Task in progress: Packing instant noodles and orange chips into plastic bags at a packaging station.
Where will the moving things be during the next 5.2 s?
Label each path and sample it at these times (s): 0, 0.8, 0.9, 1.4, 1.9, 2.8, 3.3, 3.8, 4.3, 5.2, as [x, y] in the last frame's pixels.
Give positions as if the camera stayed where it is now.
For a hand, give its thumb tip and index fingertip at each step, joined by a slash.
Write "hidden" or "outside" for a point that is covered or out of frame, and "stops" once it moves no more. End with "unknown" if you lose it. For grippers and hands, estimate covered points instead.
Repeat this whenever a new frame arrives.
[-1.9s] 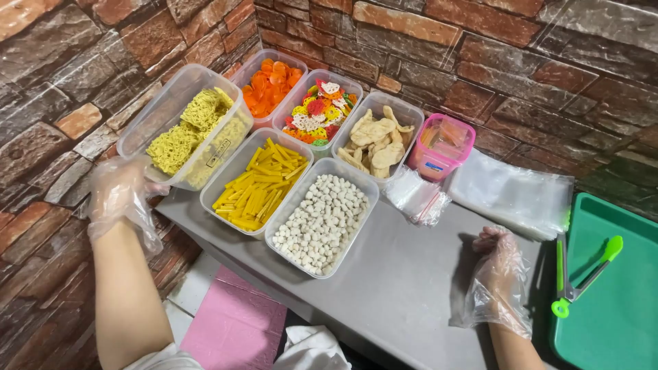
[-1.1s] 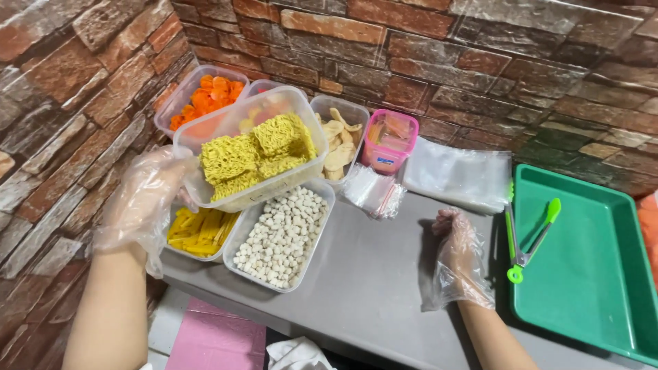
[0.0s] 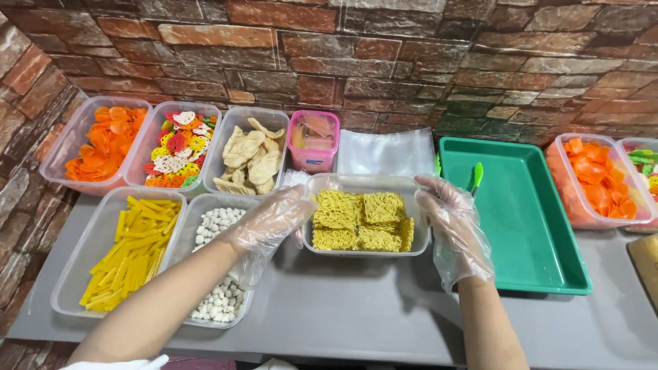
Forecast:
clear plastic tub of instant noodles: [365, 216] [381, 227] stops
clear zip-top plastic bag: [387, 153] [387, 153] [387, 153] [387, 153] [387, 153] [385, 151] [394, 153] [386, 155] [375, 164] [396, 152]
square yellow instant noodle block: [382, 208] [396, 220] stops
left hand: [320, 209]/[317, 210] [331, 211]/[321, 216] [331, 212]/[321, 217] [328, 212]/[319, 221] [336, 206]/[326, 222] [326, 202]/[322, 218] [307, 196]/[307, 185] [385, 184]/[385, 173] [378, 178]/[376, 179] [392, 174]/[379, 175]
right hand: [411, 194]/[411, 178] [430, 204]/[424, 195] [430, 203]/[422, 196] [441, 179]/[442, 177] [428, 169]/[433, 170] [429, 150]/[427, 151] [449, 160]/[448, 147] [405, 184]/[407, 183] [400, 192]/[397, 185] [431, 176]/[450, 157]

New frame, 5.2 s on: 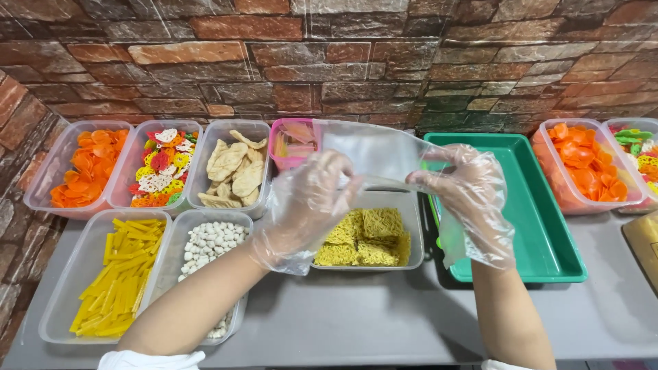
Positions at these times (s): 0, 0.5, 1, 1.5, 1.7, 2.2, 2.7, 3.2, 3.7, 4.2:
clear zip-top plastic bag: [370, 154] [354, 171] [352, 176] [340, 201] [341, 204] [335, 207] [302, 208] stops
green-tipped metal tongs: [442, 203] [442, 203] [442, 203] [442, 203] [442, 203] [442, 203] [442, 203] [442, 203] [443, 197] [457, 219]
left hand: [363, 177]/[351, 179] [319, 157]/[310, 149] [311, 168]/[281, 131] [374, 249]/[356, 170] [363, 245]/[353, 181] [362, 237]/[361, 198] [332, 239]/[336, 190] [321, 243]/[328, 187] [322, 239]/[323, 189] [320, 236]/[317, 183]
right hand: [407, 176]/[425, 155] [395, 191]/[399, 176] [391, 179]/[391, 177] [356, 207]/[358, 204] [351, 219]/[351, 207] [354, 230]/[353, 202] [420, 189]/[422, 184] [415, 193]/[457, 166] [421, 193]/[465, 162] [440, 220]/[481, 201]

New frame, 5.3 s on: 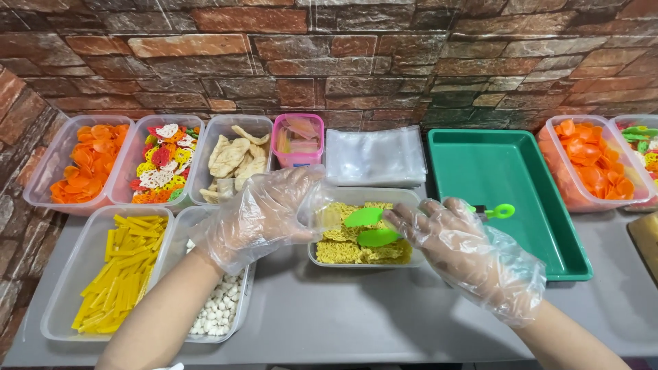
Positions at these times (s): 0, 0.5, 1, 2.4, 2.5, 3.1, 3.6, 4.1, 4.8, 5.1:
clear zip-top plastic bag: [300, 207] [301, 206] [301, 206] [314, 209] [313, 210] [321, 213] [326, 221] [327, 222] [341, 225] [351, 222]
green-tipped metal tongs: [424, 219] [431, 214] [430, 208] [467, 216] [466, 217] [443, 218] [406, 227] [402, 228] [392, 227] [400, 220]
square yellow instant noodle block: [385, 220] [382, 221] [377, 215] [369, 205] [368, 206] [350, 210] [329, 227] [328, 221] [326, 213] [325, 210]
left hand: [323, 238]/[317, 182] [330, 234]/[321, 179] [323, 240]/[323, 181] [329, 244]/[325, 158] [328, 246]/[324, 159] [336, 252]/[338, 170] [351, 263]/[353, 189] [350, 263]/[363, 199] [370, 261]/[378, 200] [356, 228]/[352, 152]
right hand: [415, 234]/[390, 216] [427, 233]/[396, 207] [428, 225]/[401, 202] [457, 213]/[445, 205] [455, 214]/[444, 209] [436, 220]/[422, 208] [405, 244]/[381, 223] [418, 243]/[396, 220] [398, 244]/[378, 221] [414, 234]/[401, 214]

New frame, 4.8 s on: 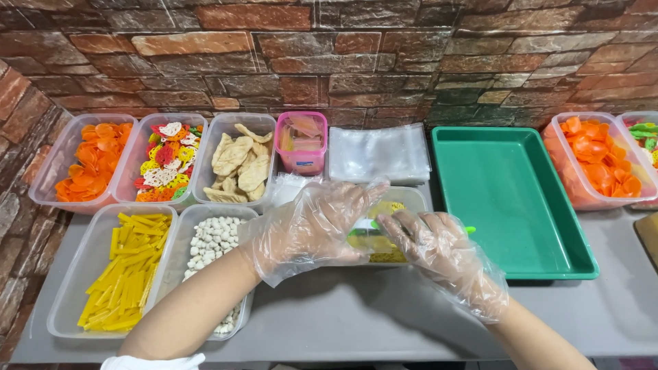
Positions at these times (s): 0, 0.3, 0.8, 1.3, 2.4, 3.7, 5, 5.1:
clear zip-top plastic bag: [344, 223] [355, 219] [354, 208] stops
green-tipped metal tongs: [396, 225] [405, 218] [407, 212] stops
square yellow instant noodle block: [329, 211] [328, 208] [325, 199] [325, 202] [328, 197] [323, 203] stops
left hand: [373, 259]/[382, 198] [360, 226]/[355, 149] [311, 165]/[315, 169] [310, 172]/[317, 175] [284, 166]/[307, 158] [269, 169]/[294, 173] [323, 190]/[298, 143] [328, 200]/[299, 139]
right hand: [401, 242]/[382, 218] [418, 232]/[404, 212] [423, 227]/[410, 207] [429, 231]/[409, 213] [425, 216]/[418, 207] [434, 224]/[410, 211] [427, 225]/[413, 210] [428, 227]/[413, 212]

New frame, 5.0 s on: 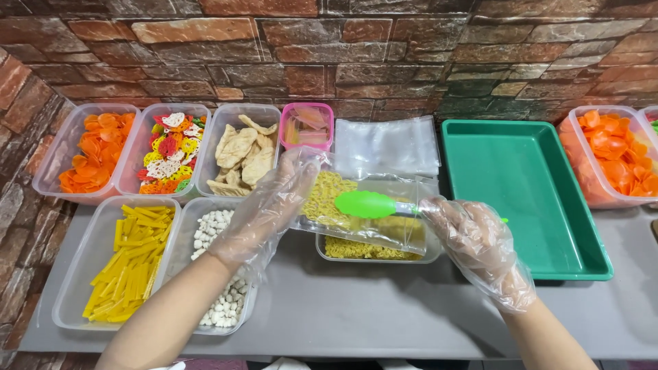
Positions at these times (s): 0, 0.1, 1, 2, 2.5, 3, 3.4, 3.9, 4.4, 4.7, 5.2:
clear zip-top plastic bag: [363, 205] [363, 207] [358, 220] [343, 214] [343, 200] [289, 153] [318, 176] [361, 200] [380, 184] [381, 183] [387, 168]
green-tipped metal tongs: [414, 210] [415, 212] [402, 218] [440, 211] [500, 204] [470, 225] stops
square yellow instant noodle block: [330, 199] [331, 202] hidden hidden [320, 211] [296, 198] [319, 218] [347, 243] [364, 226] [363, 224] [364, 209]
left hand: [329, 188]/[304, 138] [334, 199]/[305, 134] [357, 258]/[368, 185] [346, 241]/[349, 175] [344, 231]/[337, 185] [270, 172]/[307, 126] [293, 178]/[334, 148] [317, 196]/[378, 173] [355, 196]/[348, 187] [370, 197]/[361, 197] [367, 191]/[367, 185]
right hand: [436, 225]/[422, 210] [438, 227]/[423, 212] [420, 240]/[404, 219] [452, 220]/[446, 196] [490, 226]/[515, 209] [452, 230]/[480, 238] [445, 230]/[487, 233] [385, 231]/[379, 216] [394, 197]/[396, 196] [382, 204]/[382, 204] [403, 194]/[403, 188]

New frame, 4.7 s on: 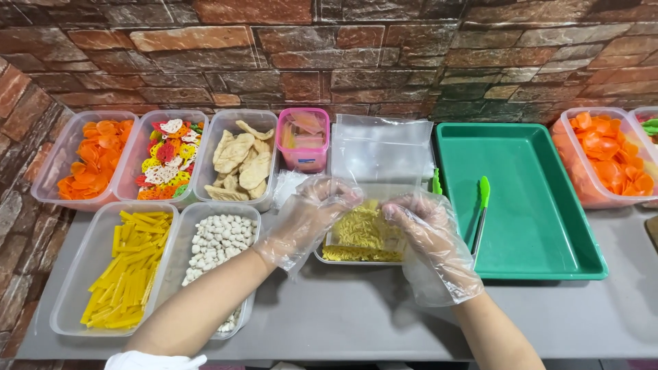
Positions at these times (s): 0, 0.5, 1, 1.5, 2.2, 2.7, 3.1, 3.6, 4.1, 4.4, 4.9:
clear zip-top plastic bag: [375, 185] [382, 169] [387, 177] [367, 167] [335, 142] [340, 149] [342, 149] [340, 148] [337, 148] [344, 151] [365, 163]
square yellow instant noodle block: [359, 225] [360, 211] [366, 220] [359, 207] [353, 189] [365, 194] [367, 195] [366, 193] [365, 191] [367, 196] [360, 207]
left hand: [364, 198]/[357, 198] [361, 193]/[361, 186] [358, 195]/[370, 181] [331, 173]/[356, 167] [349, 187]/[350, 159] [354, 201]/[361, 166] [358, 209]/[369, 179] [356, 194]/[360, 177] [356, 182]/[354, 175] [358, 192]/[359, 179] [363, 200]/[373, 191]
right hand: [377, 205]/[377, 205] [398, 196]/[398, 190] [384, 197]/[386, 195] [387, 201]/[385, 196] [396, 204]/[401, 204] [399, 199]/[401, 198] [404, 195]/[404, 198] [400, 198]/[400, 203] [399, 197]/[400, 198] [399, 201]/[400, 206] [401, 197]/[399, 190]

